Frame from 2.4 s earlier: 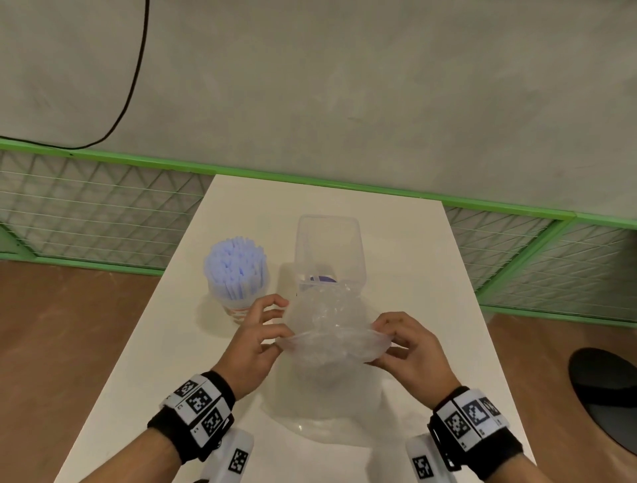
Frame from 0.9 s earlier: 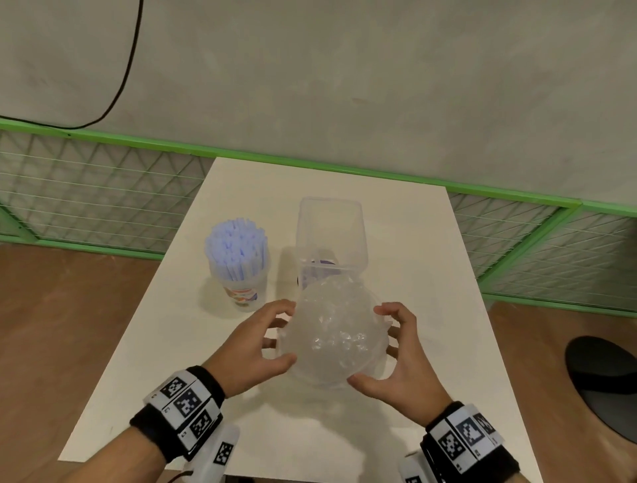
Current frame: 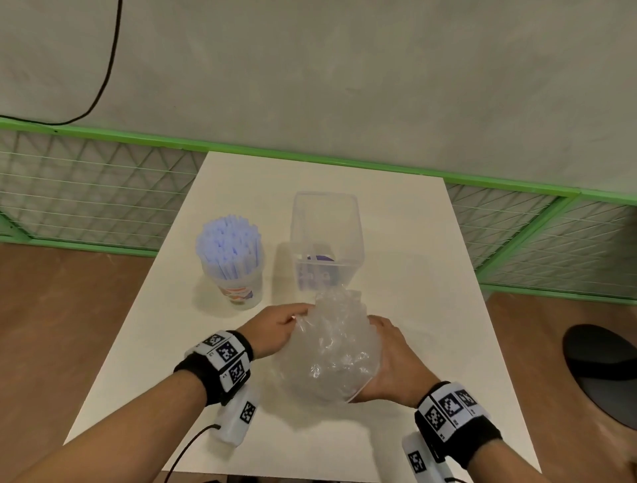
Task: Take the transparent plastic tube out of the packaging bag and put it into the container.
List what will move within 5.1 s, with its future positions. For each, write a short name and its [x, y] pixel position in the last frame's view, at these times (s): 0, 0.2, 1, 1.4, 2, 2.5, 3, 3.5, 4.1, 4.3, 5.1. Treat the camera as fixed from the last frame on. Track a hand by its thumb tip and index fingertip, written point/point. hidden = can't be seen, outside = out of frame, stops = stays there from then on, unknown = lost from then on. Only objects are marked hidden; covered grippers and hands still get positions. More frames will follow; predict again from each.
clear plastic packaging bag: [323, 383] [322, 386] [311, 397] [307, 381] stops
large bundle of transparent tubes: [335, 344] [337, 338] [322, 319] [294, 326] [304, 306] [295, 305] [297, 307] [293, 306] [278, 306] stops
small bunch of transparent tubes: hidden hidden hidden hidden hidden hidden hidden hidden [325, 309] [325, 304] [324, 284]
left hand: [296, 323]/[322, 313] [292, 334]/[295, 296] [317, 384]/[275, 283] [283, 370]/[267, 294] [296, 349]/[272, 284] [297, 347]/[279, 304] [300, 343]/[279, 305] [296, 345]/[275, 303] [286, 346]/[262, 307] stops
right hand: [340, 404]/[351, 320] [343, 405]/[357, 309] [316, 369]/[338, 315] [291, 391]/[319, 298] [302, 349]/[321, 297] [298, 343]/[319, 281] [330, 345]/[346, 294] [328, 325]/[329, 301] [320, 310]/[317, 292] [316, 304]/[316, 288] [326, 234]/[332, 220]

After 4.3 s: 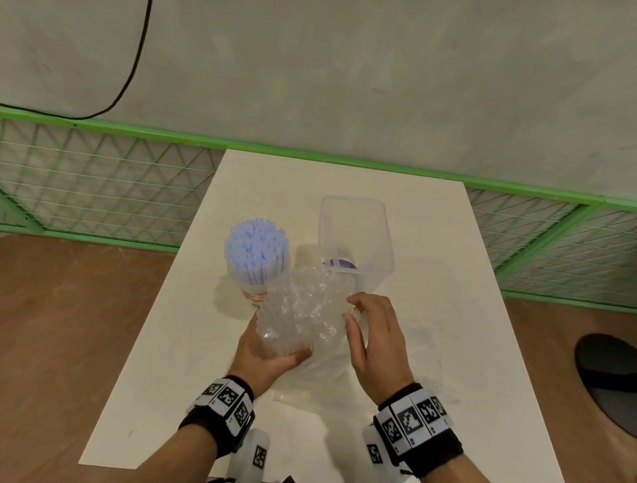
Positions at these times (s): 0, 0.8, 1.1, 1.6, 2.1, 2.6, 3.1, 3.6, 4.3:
small bunch of transparent tubes: [356, 315] [361, 296] [437, 209] [363, 235] [353, 233] stops
small bunch of transparent tubes: hidden hidden hidden hidden hidden hidden [352, 305] [349, 298] [349, 286]
right hand: [349, 315]/[349, 298] [366, 246]/[372, 231] [492, 118]/[522, 96] [361, 192]/[363, 184] [363, 299]/[343, 270] [338, 316]/[336, 294] [337, 302]/[336, 291] [336, 294]/[335, 272] [343, 277]/[334, 260]

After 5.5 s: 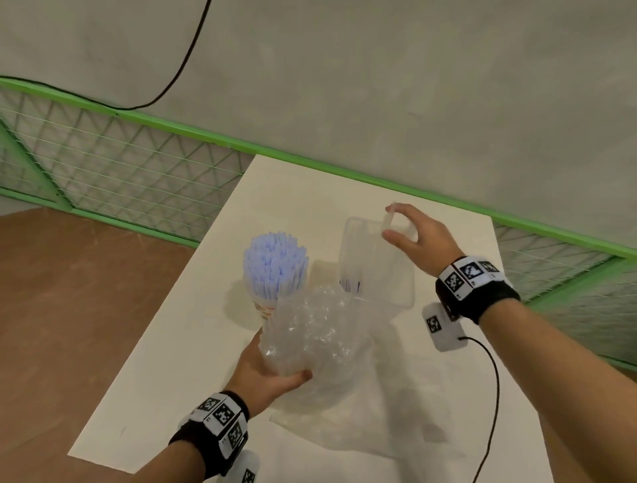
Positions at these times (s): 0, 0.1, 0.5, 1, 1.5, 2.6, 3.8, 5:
small bunch of transparent tubes: [382, 257] [368, 257] [357, 254] [354, 254] [358, 253] [354, 252] hidden hidden
right hand: [385, 231]/[387, 212] [371, 243]/[381, 206] [345, 239]/[347, 214] [351, 229]/[350, 207] [371, 266]/[364, 196] [347, 237]/[350, 214] [347, 352]/[351, 301] [343, 334]/[347, 320]

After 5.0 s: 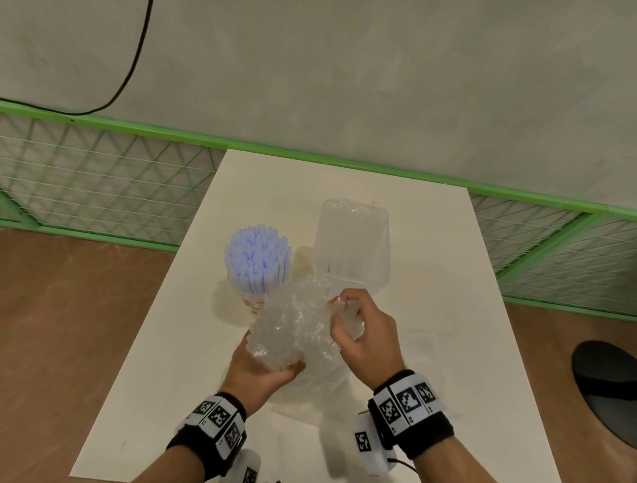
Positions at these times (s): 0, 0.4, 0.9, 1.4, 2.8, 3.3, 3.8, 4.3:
small bunch of transparent tubes: [350, 319] [347, 311] [352, 302] [452, 188] [345, 241] hidden hidden hidden
right hand: [333, 319]/[335, 304] [342, 305]/[333, 285] [344, 287]/[343, 270] [493, 120]/[528, 89] [328, 220]/[329, 194] [328, 215]/[319, 195] [334, 239]/[327, 195] [340, 370]/[335, 308]

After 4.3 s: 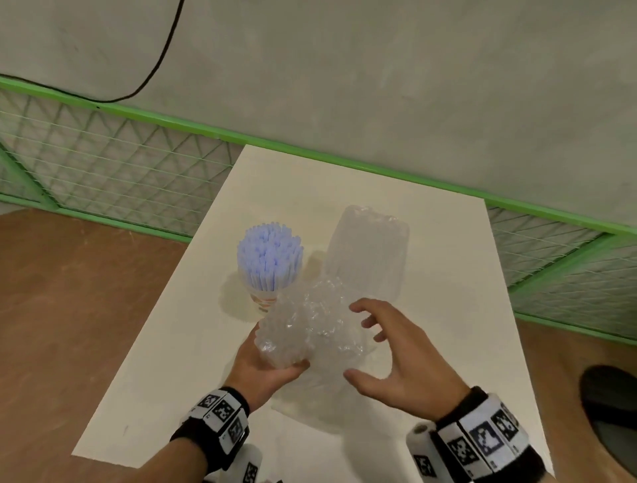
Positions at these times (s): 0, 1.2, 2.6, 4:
small bunch of transparent tubes: hidden [373, 334] [361, 251] hidden
right hand: [346, 375]/[346, 313] [350, 317]/[355, 306] [365, 256]/[361, 208] [347, 231]/[351, 195]

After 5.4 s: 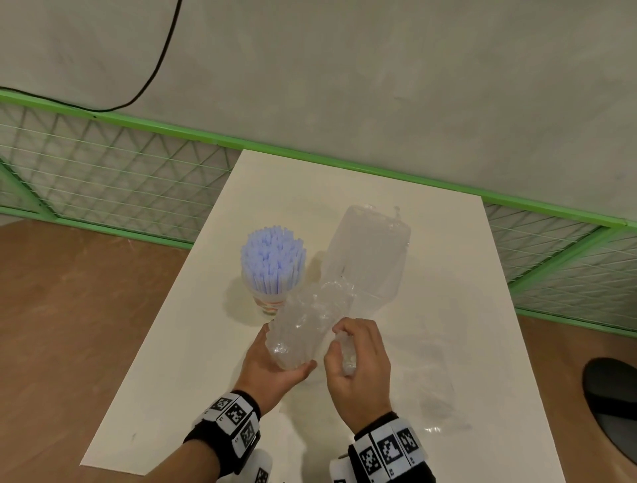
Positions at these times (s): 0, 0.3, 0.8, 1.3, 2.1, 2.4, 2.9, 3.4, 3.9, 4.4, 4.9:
small bunch of transparent tubes: [346, 352] [352, 353] [362, 314] [362, 322] [470, 189] [379, 244] [362, 259] hidden hidden hidden hidden
right hand: [336, 346]/[335, 329] [334, 341]/[338, 339] [349, 307]/[354, 287] [374, 289]/[372, 273] [537, 120]/[557, 94] [392, 203]/[388, 192] [350, 245]/[348, 214] [350, 251]/[349, 196] [344, 222]/[346, 199] [343, 242]/[339, 200] [355, 221]/[353, 191]

